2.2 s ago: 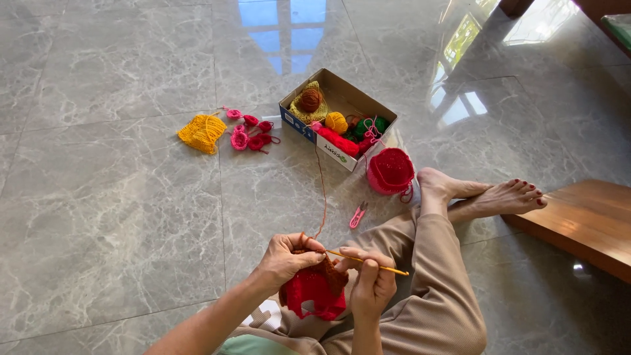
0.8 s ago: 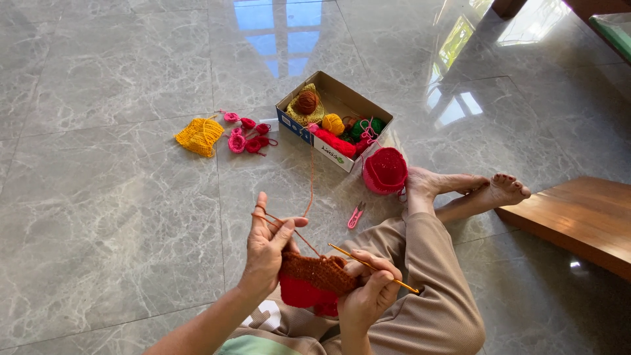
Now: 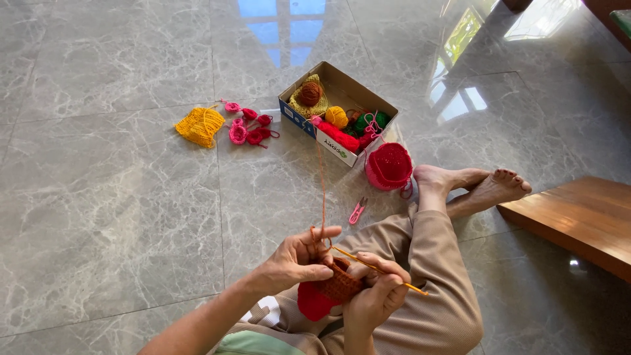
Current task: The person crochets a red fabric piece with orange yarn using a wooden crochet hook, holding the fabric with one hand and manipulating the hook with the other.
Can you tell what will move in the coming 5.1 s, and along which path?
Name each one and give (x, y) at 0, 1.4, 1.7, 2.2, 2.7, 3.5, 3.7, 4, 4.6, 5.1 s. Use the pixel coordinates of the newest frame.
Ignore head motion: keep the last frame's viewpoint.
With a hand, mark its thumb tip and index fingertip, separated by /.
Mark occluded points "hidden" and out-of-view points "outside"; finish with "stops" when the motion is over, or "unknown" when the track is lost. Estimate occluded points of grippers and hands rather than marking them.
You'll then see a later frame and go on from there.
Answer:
red and rust crochet piece: (324, 291) (320, 296) (320, 296) (318, 290) (314, 285) (305, 291) (306, 294) (317, 290) stops
golden crochet hook: (381, 271) (381, 276) (380, 276) (406, 286) (334, 265) (340, 258) (338, 263) (407, 282) (377, 273) (374, 272)
orange yarn strand: (322, 219) (322, 223) (321, 223) (320, 221) (310, 222) (318, 221) stops
left hand: (327, 275)/(340, 231) (324, 269)/(326, 261) (323, 269)/(325, 261) (324, 271)/(331, 252) (323, 272)/(333, 256) (324, 268)/(330, 258) (324, 267)/(327, 261) (320, 259)/(320, 252) stops
right hand: (399, 284)/(384, 267) (403, 282)/(385, 273) (402, 283)/(383, 274) (414, 294)/(402, 275) (331, 268)/(329, 257) (339, 256)/(341, 249) (336, 261)/(338, 253) (411, 277)/(388, 268) (395, 277)/(375, 271) (393, 277)/(371, 268)

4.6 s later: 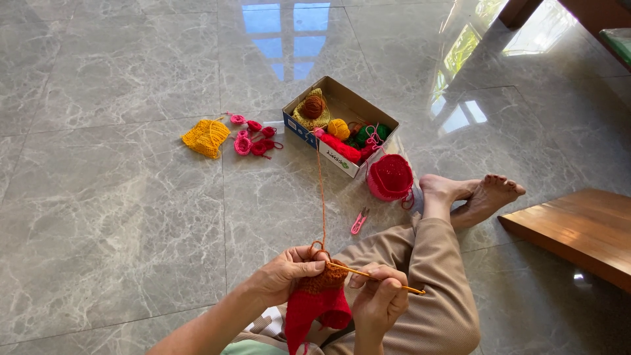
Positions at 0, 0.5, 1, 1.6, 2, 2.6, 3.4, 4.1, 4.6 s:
red and rust crochet piece: (317, 300) (317, 299) (315, 294) (329, 287) (333, 286) (329, 292) (311, 296) (308, 291) (309, 296)
golden crochet hook: (377, 277) (373, 276) (353, 266) (361, 255) (359, 248) (362, 247) (355, 261) (365, 261) (360, 254)
orange yarn strand: (323, 229) (322, 227) (309, 222) (283, 210) (273, 202) (303, 210) (311, 215) (299, 211) (305, 217)
left hand: (320, 266)/(323, 261) (319, 266)/(322, 258) (322, 274)/(320, 212) (288, 220)/(289, 213) (218, 199)/(259, 179) (315, 273)/(300, 188) (322, 269)/(323, 210) (305, 268)/(310, 202) (306, 272)/(318, 214)
right hand: (395, 281)/(375, 275) (392, 281)/(370, 272) (364, 266)/(350, 265) (376, 253)/(362, 251) (371, 243)/(359, 247) (378, 244)/(364, 245) (358, 268)/(355, 258) (370, 257)/(360, 259) (375, 250)/(359, 253)

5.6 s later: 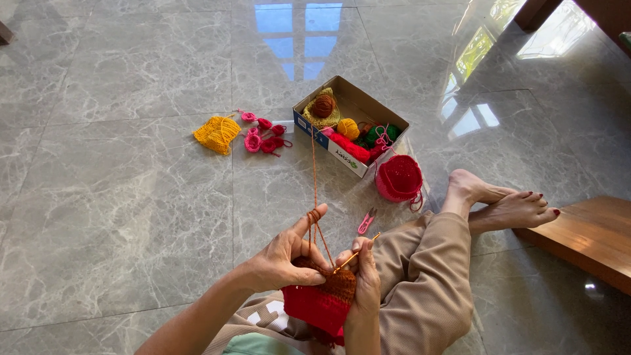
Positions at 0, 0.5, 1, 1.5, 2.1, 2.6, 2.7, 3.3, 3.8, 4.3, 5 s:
red and rust crochet piece: (319, 299) (316, 295) (300, 273) (305, 281) (305, 287) (309, 278) (311, 280) (307, 285) (302, 289) (306, 286) (308, 290)
golden crochet hook: (357, 253) (375, 263) (334, 269) (372, 284) (331, 268) (375, 274) (370, 271) (368, 283) (367, 267) (344, 272) (366, 265)
orange yarn strand: (314, 215) (310, 214) (294, 207) (302, 214) (305, 214) (307, 220) (311, 219) (315, 220) (311, 227) (306, 212) (306, 222)
left hand: (319, 280)/(326, 209) (312, 275)/(324, 209) (312, 253)/(303, 200) (309, 262)/(316, 212) (322, 263)/(314, 212) (311, 261)/(322, 223) (321, 263)/(326, 218) (318, 269)/(331, 217) (311, 277)/(312, 254) (323, 271)/(315, 204) (310, 270)/(320, 221)
right hand: (372, 245)/(359, 253) (386, 260)/(372, 260) (324, 266)/(327, 262) (375, 279)/(368, 277) (324, 268)/(326, 262) (379, 272)/(371, 270) (381, 276)/(369, 266) (370, 284)/(362, 271) (385, 269)/(366, 263) (336, 269)/(338, 263) (382, 264)/(368, 264)

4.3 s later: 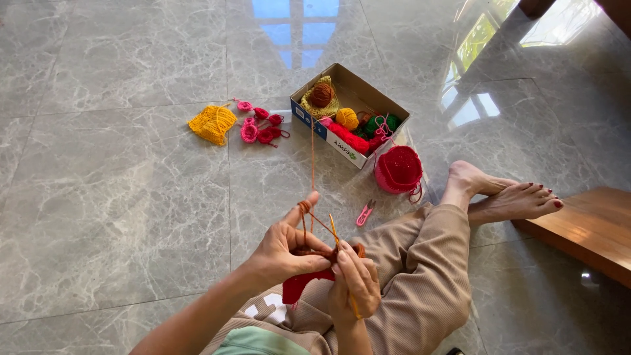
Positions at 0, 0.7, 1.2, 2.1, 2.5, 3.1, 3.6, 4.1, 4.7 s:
golden crochet hook: (344, 265) (367, 258) (371, 263) (379, 278) (339, 266) (379, 281) (342, 270) (374, 282) (358, 263)
orange yarn strand: (307, 205) (306, 215) (305, 215) (309, 213) (311, 211) (309, 217) (314, 214) (310, 221) (320, 224)
left hand: (323, 265)/(316, 196) (310, 263)/(320, 214) (312, 263)/(322, 218) (314, 260)/(327, 215) (327, 260)/(323, 201) (314, 258)/(326, 224) (329, 263)/(327, 207) (314, 264)/(328, 228) (327, 274)/(341, 224)
right hand: (336, 262)/(339, 257) (384, 258)/(369, 257) (380, 262)/(369, 258) (388, 281)/(377, 275) (331, 260)/(334, 255) (386, 281)/(377, 275) (337, 268)/(337, 263) (378, 283)/(372, 275) (364, 266)/(354, 259)

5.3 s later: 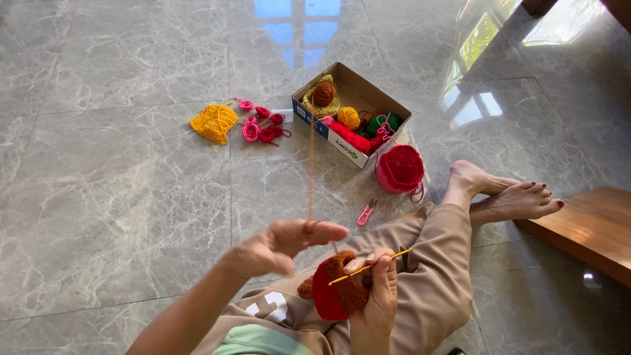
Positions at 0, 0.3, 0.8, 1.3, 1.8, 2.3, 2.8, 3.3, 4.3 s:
red and rust crochet piece: (334, 288) (326, 281) (319, 272) (309, 282) (299, 273) (304, 278) (312, 281) (314, 278) (313, 283)
golden crochet hook: (370, 266) (377, 264) (370, 265) (375, 263) (334, 265) (381, 282) (371, 265) (358, 273) (374, 276)
orange yarn strand: (311, 222) (316, 217) (317, 215) (311, 222) (304, 214) (303, 221) (308, 205) (301, 207) (309, 204)
left hand: (293, 275)/(334, 233) (334, 278)/(346, 213) (325, 268)/(337, 212) (317, 263)/(332, 228) (317, 248)/(322, 212) (314, 258)/(317, 241) (322, 266)/(319, 192) (330, 259)/(305, 193) (326, 263)/(320, 195)
right hand: (389, 263)/(374, 262) (386, 264)/(375, 259) (371, 270)/(370, 261) (393, 264)/(376, 261) (325, 259)/(327, 257) (391, 284)/(380, 279) (390, 269)/(376, 262) (355, 272)/(354, 265) (385, 282)/(376, 273)

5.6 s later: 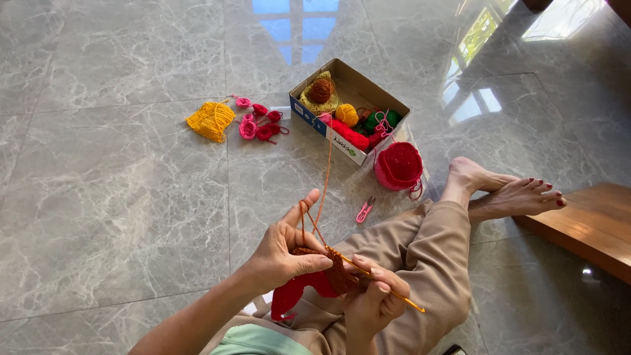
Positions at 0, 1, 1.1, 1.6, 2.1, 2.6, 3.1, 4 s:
golden crochet hook: (377, 280) (387, 285) (388, 285) (368, 277) (363, 259) (375, 274) (363, 284) (344, 271)
orange yarn strand: (306, 204) (316, 213) (318, 214) (317, 212) (310, 215) (305, 214) (304, 213) (305, 207)
left hand: (327, 266)/(319, 194) (320, 274)/(332, 209) (315, 274)/(336, 212) (333, 268)/(334, 207) (318, 267)/(328, 213) (310, 260)/(321, 212) (309, 257)/(321, 212) (324, 265)/(318, 199)
right hand: (382, 290)/(378, 276) (403, 297)/(393, 280) (402, 296)/(390, 280) (368, 277)/(367, 269) (381, 263)/(367, 256) (382, 274)/(374, 269) (363, 289)/(362, 279) (342, 274)/(344, 271)

